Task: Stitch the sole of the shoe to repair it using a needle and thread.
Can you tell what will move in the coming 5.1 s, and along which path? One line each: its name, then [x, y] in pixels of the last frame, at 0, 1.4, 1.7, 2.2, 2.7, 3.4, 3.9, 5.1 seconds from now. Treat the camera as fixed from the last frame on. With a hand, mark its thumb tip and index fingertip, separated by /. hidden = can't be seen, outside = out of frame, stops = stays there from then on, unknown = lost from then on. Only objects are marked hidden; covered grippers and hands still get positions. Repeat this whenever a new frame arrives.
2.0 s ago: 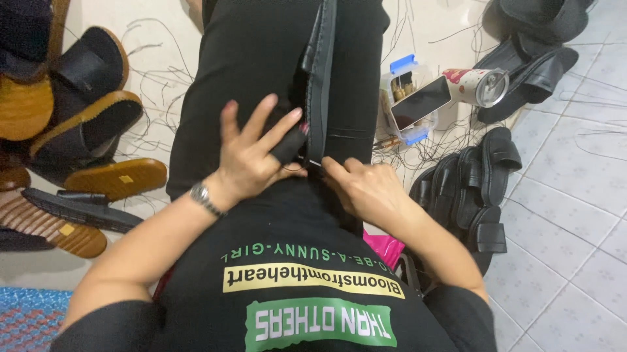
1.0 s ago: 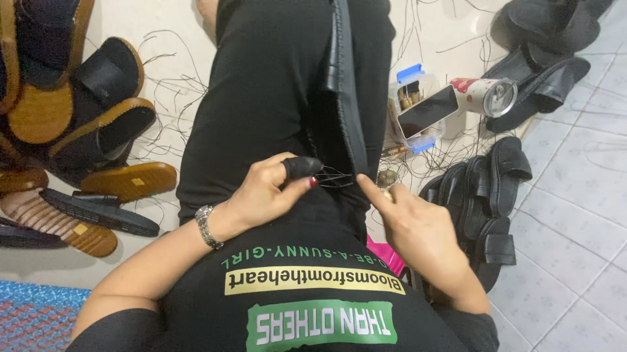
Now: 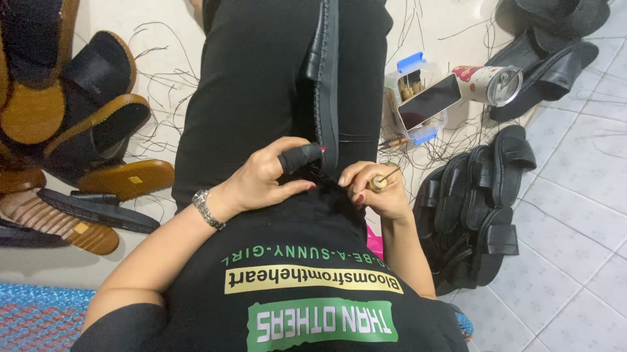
wooden-handled stitching awl: [377, 182] [521, 195] [569, 197] [373, 191] [349, 183] [357, 188] [359, 171] [332, 169]
black stitching thread: [335, 180] [372, 165] [417, 175] [331, 181] [316, 168] [249, 143] [309, 164] [305, 170]
left hand: [311, 178]/[317, 148] [101, 92]/[85, 88] [306, 181]/[287, 166] [261, 166]/[272, 144] [301, 147]/[290, 157] [133, 129]/[137, 125] [318, 177]/[291, 154] [287, 170]/[301, 172]
right hand: [350, 197]/[355, 194] [512, 168]/[519, 176] [581, 164]/[566, 179] [358, 179]/[367, 159] [323, 173]/[325, 180] [353, 203]/[334, 181] [358, 180]/[332, 162] [343, 176]/[337, 167]

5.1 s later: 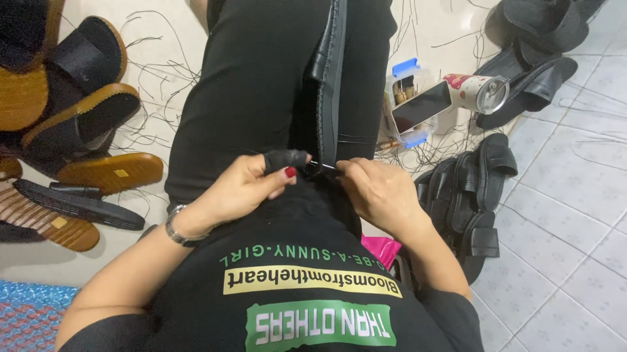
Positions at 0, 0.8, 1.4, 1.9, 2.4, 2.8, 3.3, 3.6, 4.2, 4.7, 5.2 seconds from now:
black slide sandal: [328, 78] [328, 78] [336, 77] [332, 78] [334, 79] [334, 82] [329, 80] [312, 77] [299, 102] stops
wooden-handled stitching awl: [335, 169] [335, 166] [366, 177] [369, 186] [382, 197] [394, 187] [389, 194] [436, 255] [296, 180] [291, 177] [285, 177]
black stitching thread: [312, 168] [312, 163] [325, 168] [332, 171] [338, 179] [345, 182] [347, 186] [366, 210] hidden hidden hidden
left hand: [294, 168]/[307, 171] [301, 196]/[308, 188] [316, 185]/[310, 169] [314, 169]/[320, 147] [322, 168]/[320, 134] [332, 171]/[317, 162] [334, 179]/[311, 148] [317, 170]/[290, 158] [281, 187]/[252, 189] stops
right hand: [346, 177]/[340, 167] [343, 176]/[340, 165] [392, 190]/[362, 174] [348, 181]/[346, 174] [349, 205]/[352, 202] [369, 197]/[369, 194] [362, 194]/[359, 189] [457, 268]/[443, 269] [317, 196]/[300, 177] [311, 192]/[290, 173] [305, 186]/[282, 175]

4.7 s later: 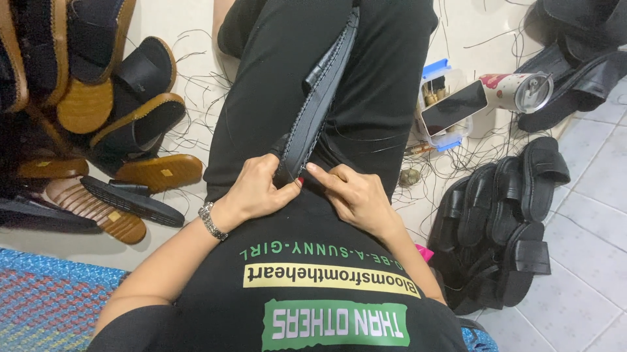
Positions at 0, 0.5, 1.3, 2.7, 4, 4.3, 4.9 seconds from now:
wooden-handled stitching awl: [310, 170] [304, 170] [300, 168] [292, 172] [304, 186] [310, 187] [323, 177]
black stitching thread: hidden hidden hidden hidden [289, 188] [294, 193] [300, 178]
left hand: [299, 180]/[275, 181] [302, 178]/[278, 182] [296, 174]/[277, 178] [295, 172]/[276, 173] [289, 186]/[268, 178] [295, 189]/[274, 186] [286, 179]/[275, 183]
right hand: [329, 185]/[309, 166] [323, 180]/[301, 167] [314, 179]/[295, 164] [299, 172]/[285, 149] [310, 189]/[302, 174] [325, 198]/[311, 179] [336, 185]/[327, 180]

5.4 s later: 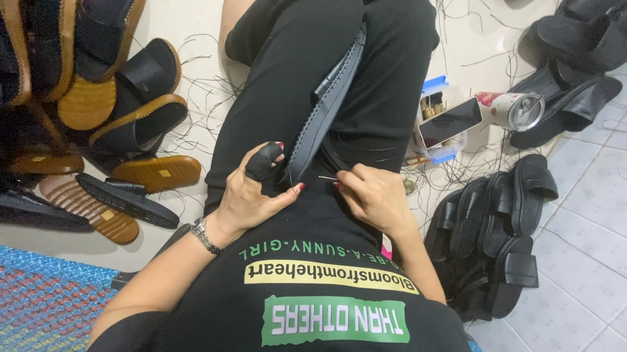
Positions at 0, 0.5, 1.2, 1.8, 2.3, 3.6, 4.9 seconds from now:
black slide sandal: [323, 106] [330, 106] [337, 112] [328, 106] stops
wooden-handled stitching awl: [331, 179] [334, 193] [403, 203] [324, 179] [310, 174] [301, 175] [303, 178]
black stitching thread: [308, 180] [308, 196] [290, 177] [279, 197] [267, 199] [277, 175] [282, 173]
left hand: [298, 184]/[277, 150] [307, 194]/[300, 160] [205, 147]/[200, 164] [309, 187]/[278, 191] [303, 181]/[277, 190] [285, 192]/[266, 187] [276, 181]/[276, 172]
right hand: [337, 184]/[337, 180] [319, 192]/[327, 177] [405, 207]/[405, 179] [342, 196]/[328, 175] [327, 188]/[310, 169] [311, 178]/[294, 159] [311, 180]/[296, 162]

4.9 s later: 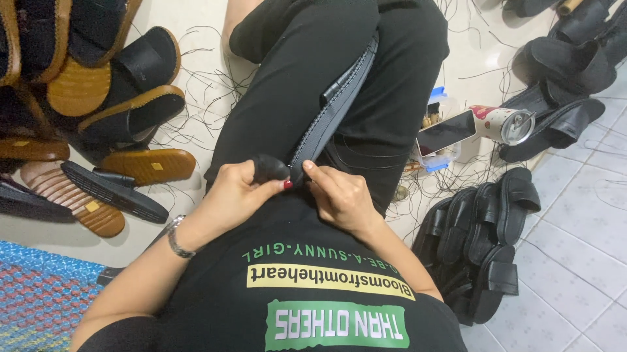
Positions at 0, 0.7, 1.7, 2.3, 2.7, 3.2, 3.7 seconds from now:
black slide sandal: [335, 108] [337, 116] [337, 113] [333, 113] [337, 111] [323, 103] [347, 147]
wooden-handled stitching awl: [308, 180] [319, 193] [348, 198] [496, 243] [360, 206] [462, 194] [471, 172]
black stitching thread: [288, 174] [301, 193] [320, 196] [362, 187] [337, 182] hidden hidden
left hand: [281, 182]/[281, 173] [303, 187]/[284, 184] [315, 190]/[304, 157] [306, 184]/[290, 145] [317, 185]/[300, 152] [276, 174]/[277, 132] [279, 181]/[285, 166]
right hand: [315, 182]/[303, 164] [328, 196]/[318, 174] [329, 196]/[333, 181] [484, 252]/[553, 227] [347, 188]/[345, 190] [445, 176]/[458, 159] [459, 150]/[473, 135]

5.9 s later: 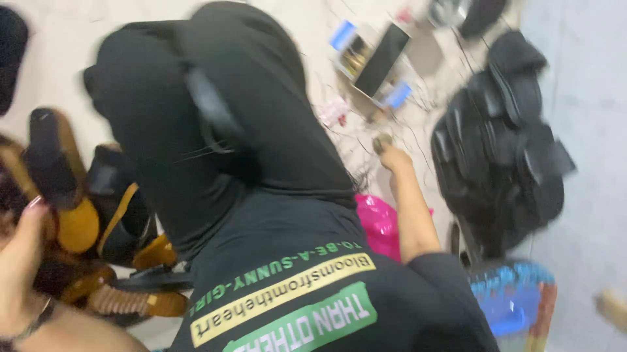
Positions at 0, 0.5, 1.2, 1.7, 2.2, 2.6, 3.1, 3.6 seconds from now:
black slide sandal: [211, 108] [211, 108] [228, 105] [243, 112] [265, 105] [281, 97] [280, 99] [275, 103]
wooden-handled stitching awl: [385, 147] [246, 152] [237, 134] [279, 139] [282, 138] [271, 126] [265, 128] [277, 127]
black stitching thread: [208, 151] [211, 145] [199, 138] [221, 146] stops
left hand: [69, 198]/[31, 174] [153, 180]/[103, 151] [135, 160]/[130, 171] [209, 134]/[189, 116] [236, 116]/[217, 100] [258, 109]/[214, 93] [256, 109]/[212, 93] [252, 117]/[212, 99]
right hand: [383, 153]/[382, 145] [233, 158]/[202, 114] [250, 136]/[209, 110] [284, 142]/[243, 134] [292, 142]/[246, 128] [295, 137]/[260, 124] [283, 132]/[253, 125] [297, 133]/[272, 120]

